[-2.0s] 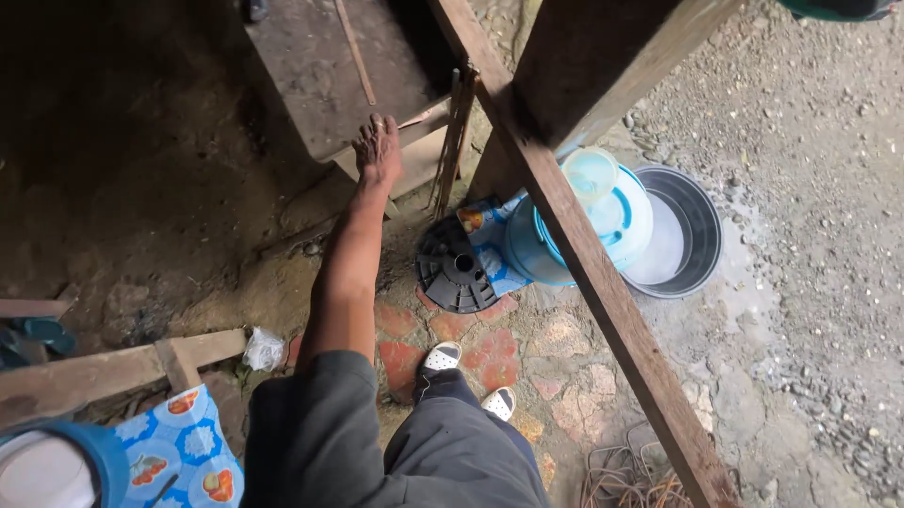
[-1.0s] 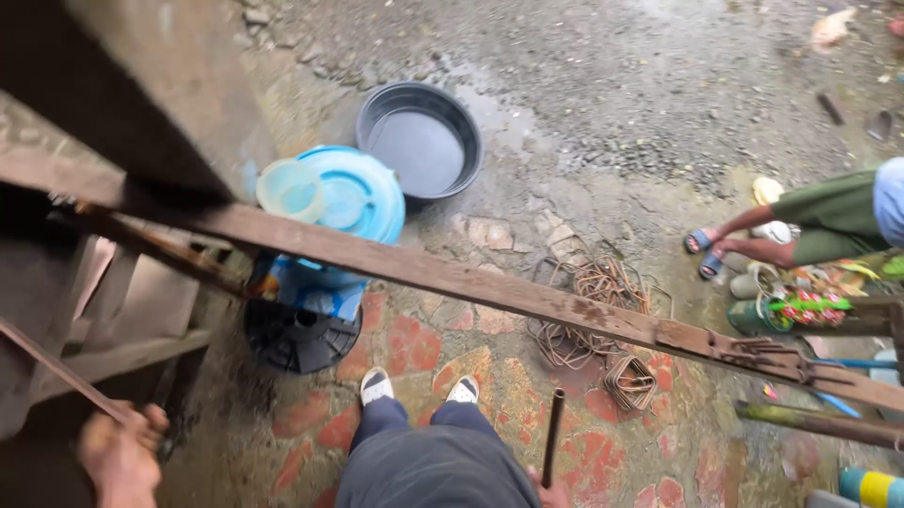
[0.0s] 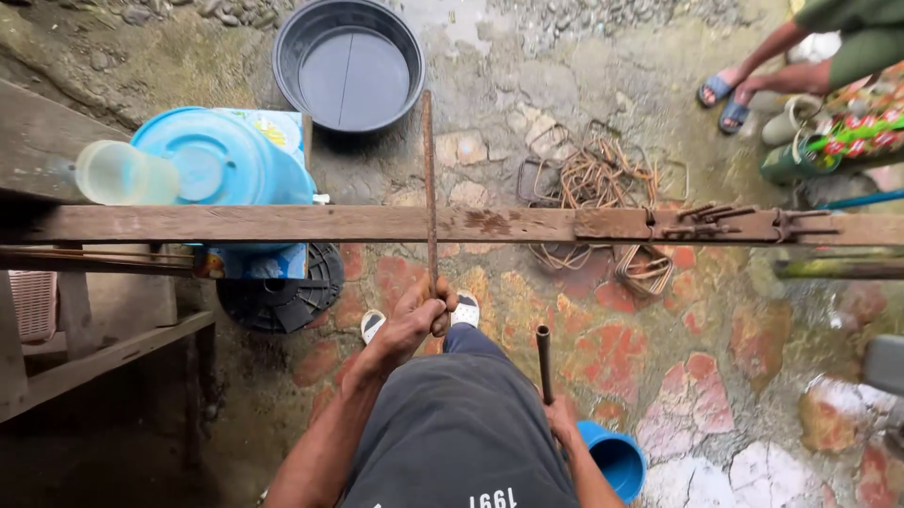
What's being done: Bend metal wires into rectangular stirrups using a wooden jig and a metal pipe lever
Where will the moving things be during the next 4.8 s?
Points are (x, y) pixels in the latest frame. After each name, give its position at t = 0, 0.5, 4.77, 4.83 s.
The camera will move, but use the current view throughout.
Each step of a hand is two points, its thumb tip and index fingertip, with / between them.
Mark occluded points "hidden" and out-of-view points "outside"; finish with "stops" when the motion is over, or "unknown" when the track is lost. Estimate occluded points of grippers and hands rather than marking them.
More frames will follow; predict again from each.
metal pipe lever: (547, 374) (562, 390) (558, 388) (547, 399)
short rusty rod: (429, 202) (539, 206) hidden hidden
left hand: (442, 308)/(445, 296) (511, 317)/(515, 302) outside outside
right hand: (531, 387)/(540, 412) (546, 383)/(549, 401) (518, 383)/(518, 403) (512, 393)/(511, 414)

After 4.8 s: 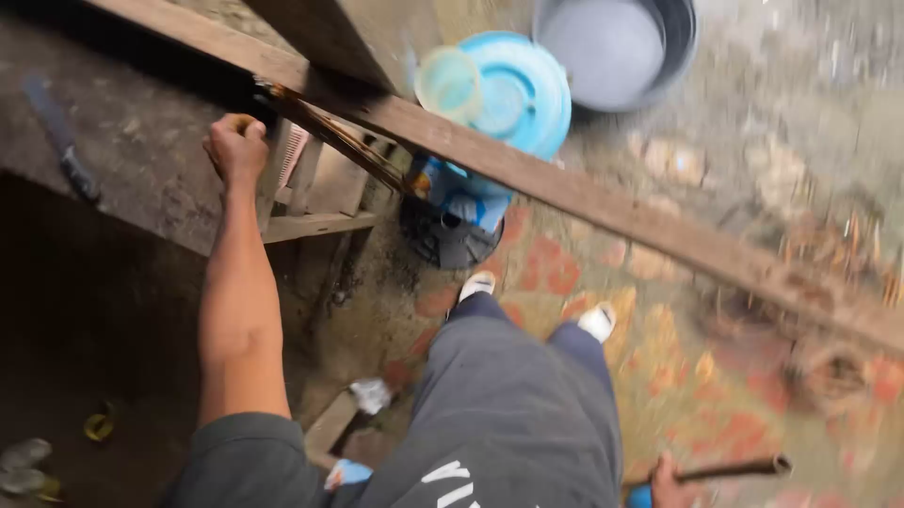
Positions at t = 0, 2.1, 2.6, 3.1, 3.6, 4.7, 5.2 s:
metal pipe lever: (713, 471) outside outside outside outside outside outside
long steel rebar wire: hidden hidden hidden (846, 248) outside outside outside
right hand: (671, 442)/(662, 461) outside outside outside outside outside outside

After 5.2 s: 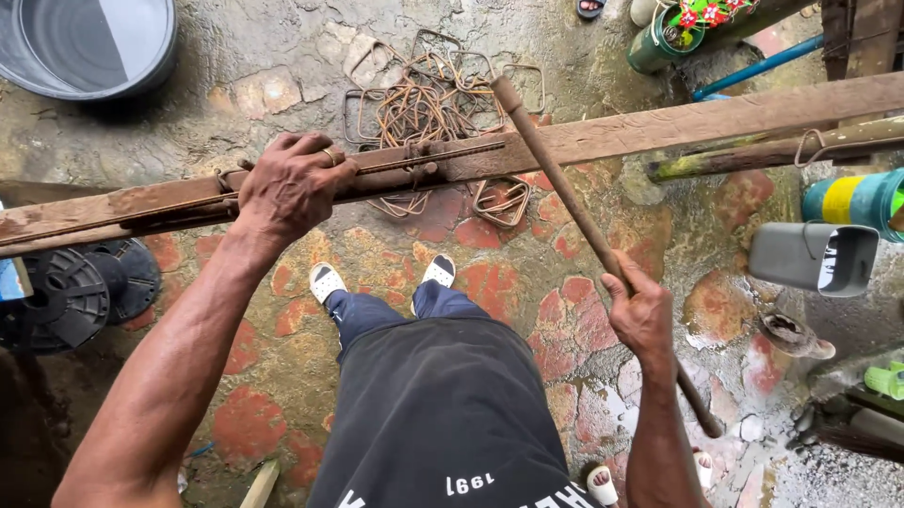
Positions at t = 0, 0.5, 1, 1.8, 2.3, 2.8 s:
metal pipe lever: (607, 257) (669, 224) (672, 190) (700, 174) (658, 126) (641, 124)
long steel rebar wire: (198, 203) (210, 199) (236, 187) (234, 180) (200, 189) (200, 191)
right hand: (601, 280)/(610, 253) (673, 241)/(676, 224) (681, 188)/(691, 183) (720, 180)/(697, 164) (668, 136)/(688, 106) (641, 142)/(660, 117)

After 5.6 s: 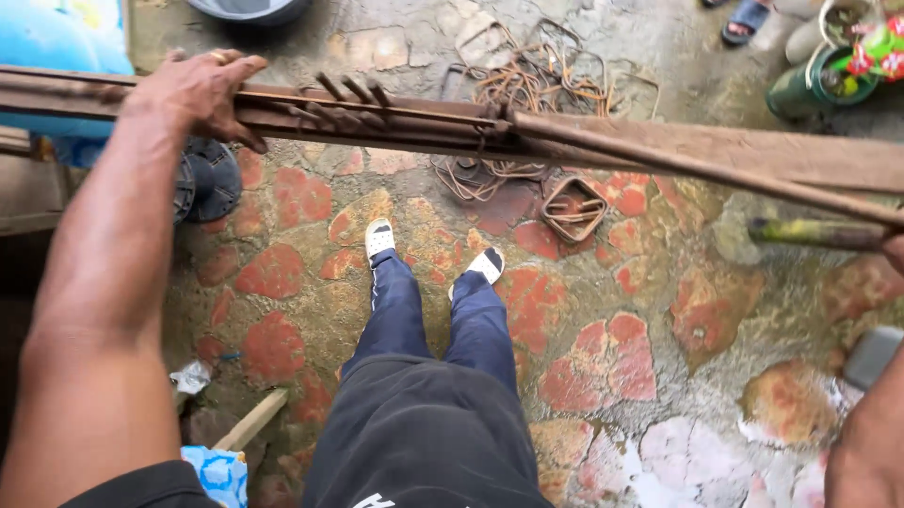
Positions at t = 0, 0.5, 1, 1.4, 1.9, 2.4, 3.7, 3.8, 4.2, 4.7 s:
metal pipe lever: hidden hidden (753, 358) (544, 448) (473, 343) (467, 363) (396, 285) (375, 274) (289, 210) (311, 204)
long steel rebar wire: (212, 90) (257, 70) (258, 75) (119, 75) (153, 108) (162, 108) (246, 107) (249, 102) (202, 102) (209, 99)
left hand: (264, 155)/(265, 57) (268, 133)/(238, 70) (271, 139)/(237, 81) (273, 144)/(266, 93) (267, 142)/(250, 92) (280, 156)/(245, 104) (271, 142)/(240, 90) (269, 141)/(241, 90) (272, 144)/(247, 82) (277, 133)/(252, 83)

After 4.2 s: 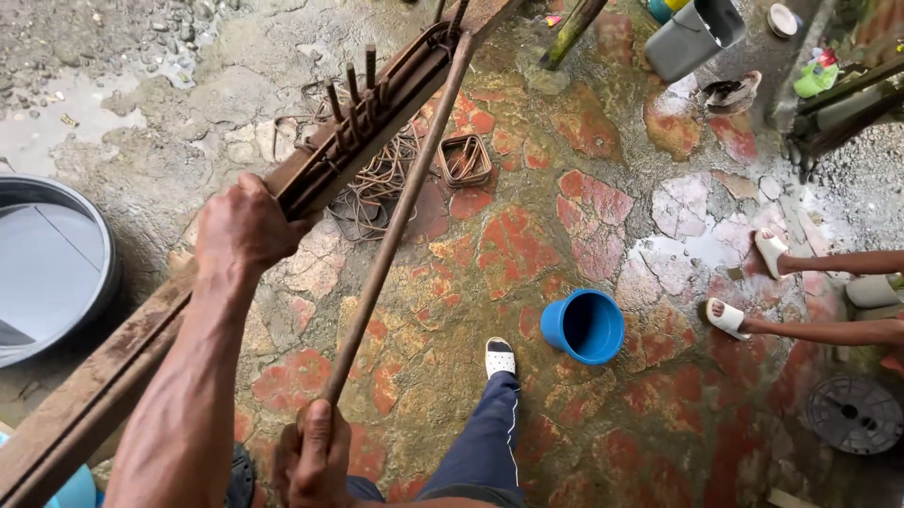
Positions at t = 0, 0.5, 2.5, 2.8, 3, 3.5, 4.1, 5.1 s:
metal pipe lever: (388, 247) (386, 243) hidden hidden (603, 117) (586, 76) (618, 83) (634, 67)
long steel rebar wire: (233, 261) (240, 247) (247, 262) (282, 139) (234, 50) (393, 269) (411, 288) (441, 246)
left hand: (317, 230)/(251, 208) (317, 210)/(256, 204) (295, 216)/(284, 206) (292, 131)/(292, 124) (261, 149)/(252, 144) (304, 417)/(325, 400) (297, 443)/(288, 454) (329, 390)/(295, 380)
right hand: (329, 396)/(313, 434) (316, 388)/(296, 414) unknown

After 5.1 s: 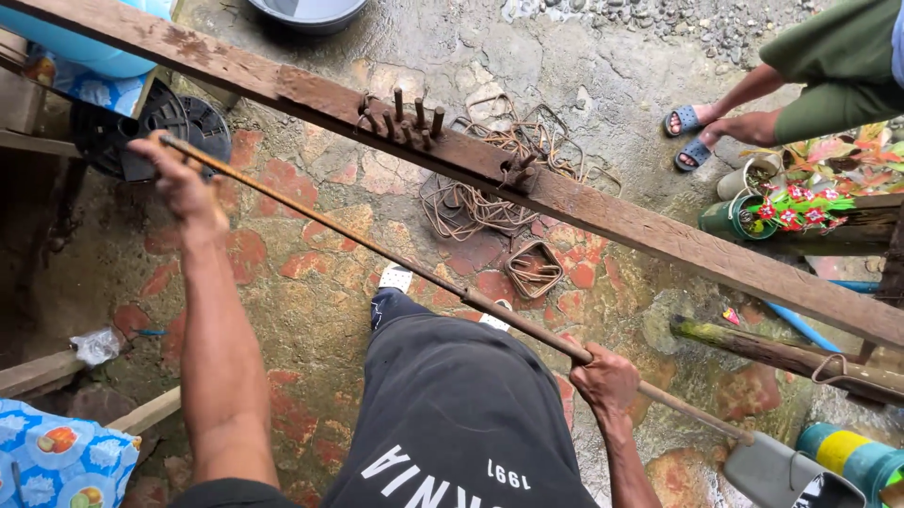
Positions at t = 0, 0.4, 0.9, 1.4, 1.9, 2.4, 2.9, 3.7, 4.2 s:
metal pipe lever: (605, 367) (691, 326) (722, 252) (709, 252) (702, 253) (687, 246) (688, 247) (709, 253) (689, 243)
long steel rebar wire: (318, 217) (461, 196) (478, 143) (478, 153) (480, 151) (468, 153) (475, 150) (486, 149) (484, 147)
left hand: (138, 151)/(167, 137) (375, 178)/(380, 172) (416, 149)/(425, 154) (429, 159)/(437, 164) (425, 153)/(436, 160) (418, 189)/(421, 191) (407, 148)/(435, 131) (426, 144)/(441, 135) (423, 167)/(430, 138)
right hand: (573, 344)/(586, 373) (633, 312)/(647, 306) (676, 243)/(690, 235) (656, 238)/(669, 226) (652, 238)/(663, 223) (646, 239)/(661, 222) (647, 240)/(663, 222) (657, 236)/(673, 227) (661, 234)/(672, 231)

